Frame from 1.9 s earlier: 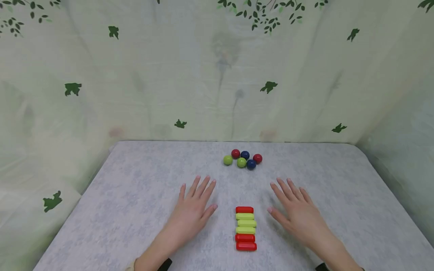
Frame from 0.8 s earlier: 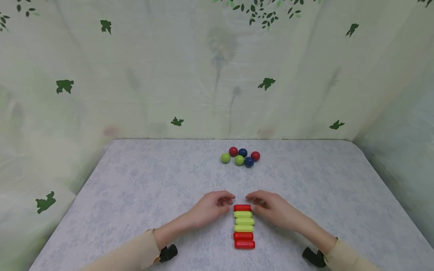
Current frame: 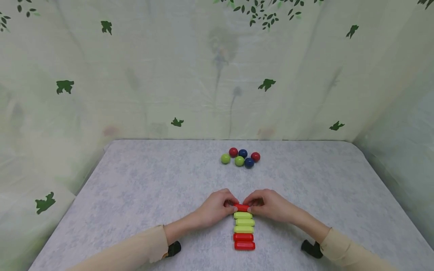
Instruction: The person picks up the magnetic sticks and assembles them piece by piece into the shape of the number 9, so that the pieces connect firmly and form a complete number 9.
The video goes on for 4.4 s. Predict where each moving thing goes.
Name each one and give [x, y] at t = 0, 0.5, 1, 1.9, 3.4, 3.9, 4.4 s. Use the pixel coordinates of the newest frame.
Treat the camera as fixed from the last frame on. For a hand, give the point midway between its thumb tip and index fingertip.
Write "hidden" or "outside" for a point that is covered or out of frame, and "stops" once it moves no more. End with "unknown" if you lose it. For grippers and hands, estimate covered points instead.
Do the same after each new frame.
red magnetic stick: [242, 208] [241, 205] [237, 195] [232, 174] stops
left hand: [231, 207] [231, 206] [228, 195] [223, 174] stops
right hand: [239, 207] [238, 206] [234, 195] [229, 174] [241, 164] [239, 166] [241, 168]

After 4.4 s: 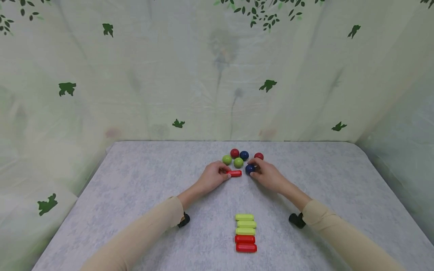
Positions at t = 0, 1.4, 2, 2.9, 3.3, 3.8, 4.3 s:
green magnetic ball: [227, 160] [227, 160] [227, 159] [223, 163] [222, 168] stops
left hand: [225, 174] [216, 161] [224, 159] [219, 164] [218, 168] stops

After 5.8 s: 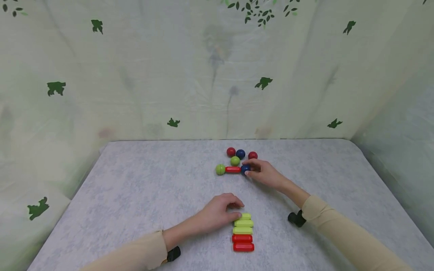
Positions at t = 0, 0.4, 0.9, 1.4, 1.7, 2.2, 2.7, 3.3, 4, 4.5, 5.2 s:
yellow-green magnetic stick: [242, 216] [242, 215] [240, 212] [231, 195] [222, 186] [220, 180] stops
green magnetic ball: [235, 161] [235, 161] [235, 161] [235, 161] [235, 161] [235, 161] [235, 161] [235, 161] [235, 161] [236, 161] [226, 158]
left hand: [236, 211] [240, 215] [238, 211] [227, 193] [218, 181] [214, 176] [213, 176] [208, 165] [225, 158] [230, 159] [221, 155]

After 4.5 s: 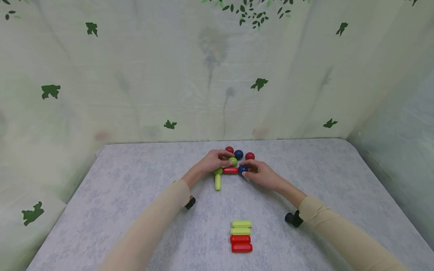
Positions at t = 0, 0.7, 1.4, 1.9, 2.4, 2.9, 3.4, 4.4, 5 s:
green magnetic ball: [233, 162] [223, 159] [209, 164] [210, 185] [214, 194] stops
left hand: [227, 160] [218, 156] [204, 162] [206, 184] [209, 193] stops
right hand: [234, 169] [235, 170] [235, 170] [235, 170] [235, 170] [236, 167] [224, 175] [214, 184] [213, 183]

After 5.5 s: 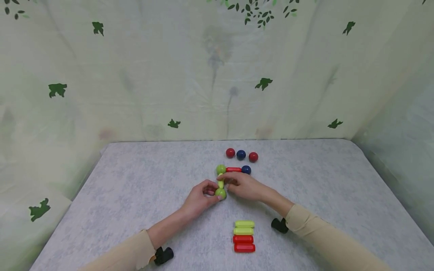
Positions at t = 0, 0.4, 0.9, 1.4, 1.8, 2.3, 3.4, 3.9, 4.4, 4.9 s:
yellow-green magnetic stick: [245, 224] [245, 224] [245, 224] [245, 224] [244, 224] [244, 223] [240, 198] [235, 194] stops
right hand: [217, 184] [219, 185] [226, 191] [233, 213] [236, 223] [236, 222] [233, 198] [227, 194] [228, 193] [232, 211]

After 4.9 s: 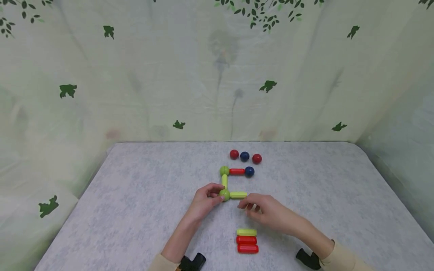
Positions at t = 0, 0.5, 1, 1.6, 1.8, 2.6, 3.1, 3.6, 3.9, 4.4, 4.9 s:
yellow-green magnetic stick: [247, 232] [247, 231] [247, 225] [252, 198] [254, 189] [251, 183] stops
right hand: [236, 211] [237, 231] [235, 226] [243, 198] [245, 189] [245, 181] [245, 179] [255, 166] [253, 159] [247, 157] [252, 160]

